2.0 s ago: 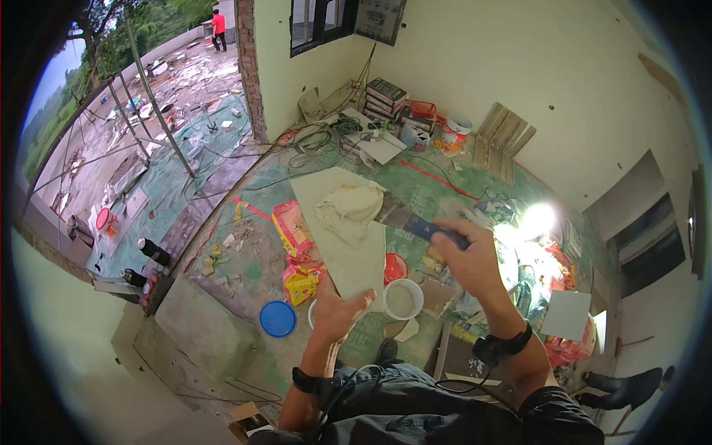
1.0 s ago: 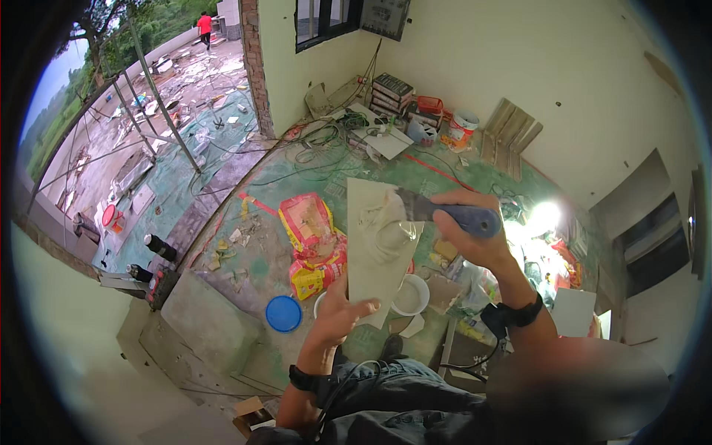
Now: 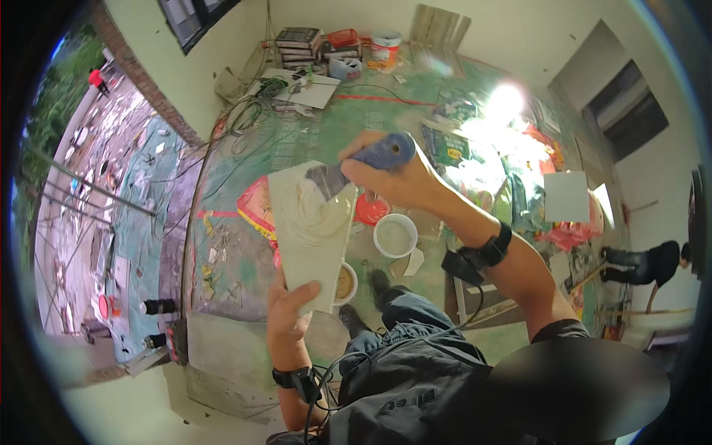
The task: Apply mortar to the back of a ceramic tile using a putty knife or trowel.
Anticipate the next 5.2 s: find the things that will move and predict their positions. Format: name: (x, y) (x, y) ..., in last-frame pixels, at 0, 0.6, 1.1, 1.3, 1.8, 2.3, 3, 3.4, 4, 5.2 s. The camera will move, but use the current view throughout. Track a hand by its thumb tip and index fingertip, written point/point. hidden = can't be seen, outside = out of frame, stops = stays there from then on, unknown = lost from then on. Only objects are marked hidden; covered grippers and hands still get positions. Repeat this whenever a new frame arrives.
white tile offcut with mortar: (310, 228) (360, 121) (393, 60) (387, 44) (395, 7) outside outside outside outside outside
blue-handled putty knife: (356, 166) (406, 83) (435, 44) (412, 28) outside outside outside outside outside outside
left hand: (320, 286)/(314, 252) (364, 160)/(355, 147) (382, 73)/(384, 73) (375, 51)/(378, 54) (379, 9)/(385, 12) outside/(399, 2) outside outside outside outside
right hand: (349, 174)/(348, 170) (406, 86)/(399, 83) (434, 42)/(433, 43) (411, 26)/(411, 28) outside outside outside outside outside outside

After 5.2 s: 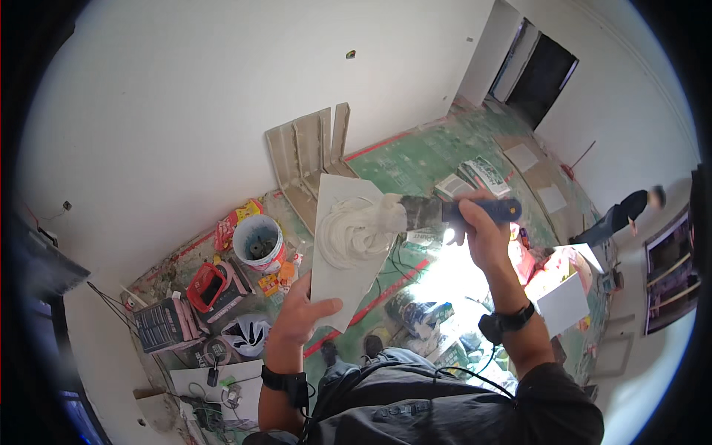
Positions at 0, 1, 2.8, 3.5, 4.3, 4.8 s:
white tile offcut with mortar: (350, 241) (376, 268) (352, 244) (364, 237) (353, 252) (369, 291)
blue-handled putty knife: (449, 211) (432, 185) (416, 208) (426, 202) (429, 167) (428, 182)
left hand: (339, 303)/(338, 267) (339, 328)/(352, 291) (322, 311)/(331, 281) (348, 287)/(352, 259) (320, 305)/(332, 272) (303, 337)/(329, 309)
right hand: (465, 203)/(457, 200) (446, 170)/(431, 173) (406, 222)/(408, 215) (427, 210)/(422, 203) (437, 157)/(429, 153) (431, 163)/(423, 172)

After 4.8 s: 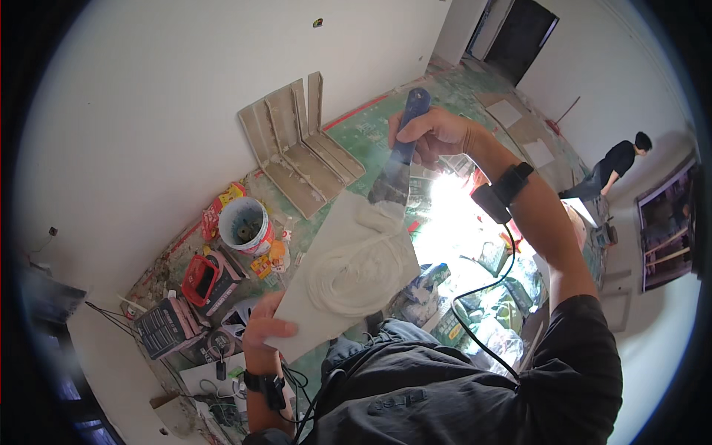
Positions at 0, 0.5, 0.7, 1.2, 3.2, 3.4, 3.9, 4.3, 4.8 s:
white tile offcut with mortar: (349, 274) (334, 264) (323, 253) (325, 238) (325, 186) (324, 176) (312, 126) (304, 152) (302, 173)
blue-handled putty knife: (402, 154) (415, 190) (411, 206) (390, 199) (362, 150) (364, 141) (328, 95) (304, 108) (298, 139)
left hand: (287, 330)/(312, 295) (283, 324)/(305, 291) (293, 307)/(308, 276) (312, 291)/(318, 261) (319, 206)/(319, 202) (318, 195)/(317, 193) (311, 137)/(312, 142) (303, 164)/(302, 165) (302, 184)/(299, 183)
right hand: (403, 133)/(395, 143) (420, 167)/(409, 177) (419, 187)/(407, 194) (397, 205)/(391, 189) (360, 153)/(358, 154) (361, 139)/(359, 143) (327, 94)/(326, 95) (304, 104)/(302, 106) (299, 135)/(295, 137)

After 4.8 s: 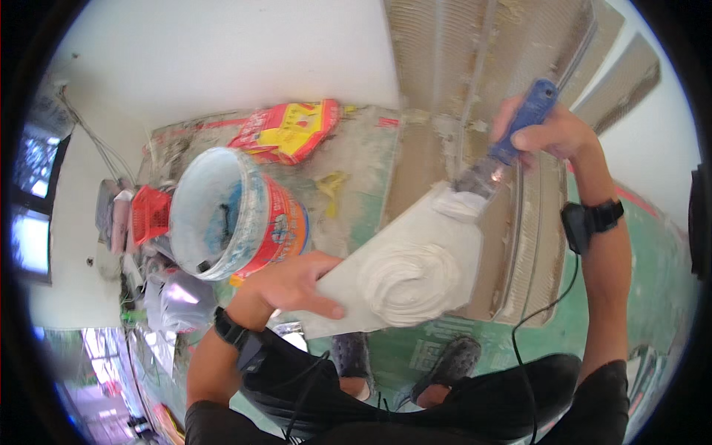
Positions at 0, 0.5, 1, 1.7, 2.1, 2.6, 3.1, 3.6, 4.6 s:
white tile offcut with mortar: (403, 270) (426, 235) (411, 224) (359, 231) (364, 220) (378, 233) (390, 240) (378, 219) (347, 195)
blue-handled putty knife: (504, 151) (534, 131) (551, 119) (492, 160) (457, 156) (505, 113) (529, 144) (490, 179) (417, 183)
left hand: (348, 316)/(363, 283) (400, 271)/(405, 242) (396, 264)/(404, 233) (335, 285)/(350, 249) (339, 273)/(351, 240) (326, 291)/(347, 255) (328, 299)/(353, 261) (333, 267)/(356, 244) (321, 232)/(342, 213)

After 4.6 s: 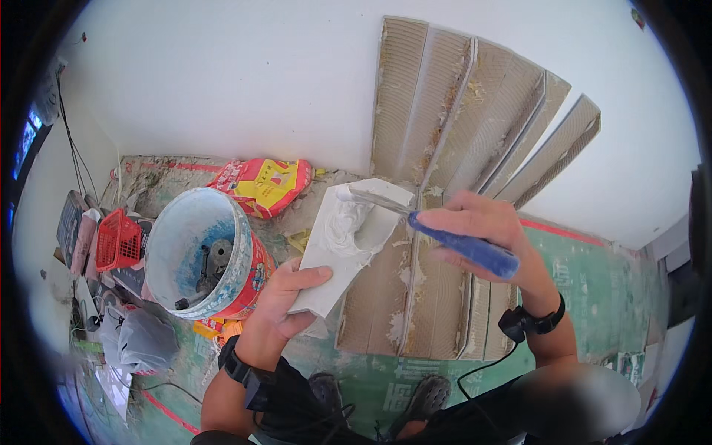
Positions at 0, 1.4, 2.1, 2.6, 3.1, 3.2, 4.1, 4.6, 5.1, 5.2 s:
white tile offcut with mortar: (347, 238) (302, 227) (301, 225) (293, 221) (272, 206) (267, 205) (297, 219) (338, 256) (343, 252) (337, 256)
blue-handled putty knife: (421, 221) (397, 239) (361, 206) (373, 226) (382, 235) (368, 246) (413, 187) (445, 246) (414, 264) (397, 256)
left hand: (326, 267)/(339, 254) (287, 248)/(304, 237) (282, 252)/(296, 241) (274, 245)/(288, 236) (262, 232)/(274, 225) (260, 231)/(271, 224) (271, 264)/(280, 237) (279, 312)/(294, 277) (323, 302)/(326, 274) (322, 306)/(325, 278)
right hand: (441, 249)/(425, 215) (420, 267)/(410, 227) (405, 233)/(382, 200) (411, 258)/(386, 223) (410, 270)/(399, 230) (400, 283)/(393, 240) (443, 219)/(439, 180) (479, 255)/(460, 229) (447, 279)/(436, 251) (448, 259)/(437, 240)

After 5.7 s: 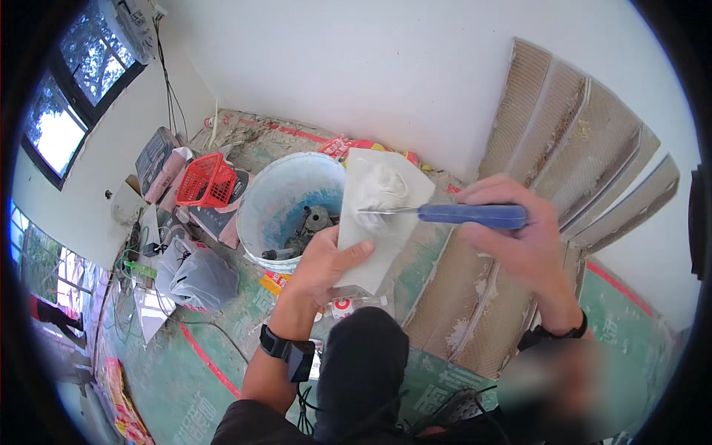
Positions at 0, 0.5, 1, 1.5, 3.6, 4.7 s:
white tile offcut with mortar: (380, 211) (341, 199) (334, 198) (335, 195) (335, 195) (325, 200)
blue-handled putty knife: (428, 212) (361, 213) (345, 222) (337, 226) (343, 219) (348, 177)
left hand: (376, 244)/(378, 233) (341, 229)/(340, 222) (305, 232)/(305, 233) (255, 395)/(252, 396) (277, 423)/(272, 424) (333, 258)/(299, 232)
right hand: (466, 230)/(471, 202) (377, 237)/(381, 215) (356, 249)/(356, 228) (345, 257)/(340, 231) (343, 235)/(343, 215) (356, 181)/(353, 172)

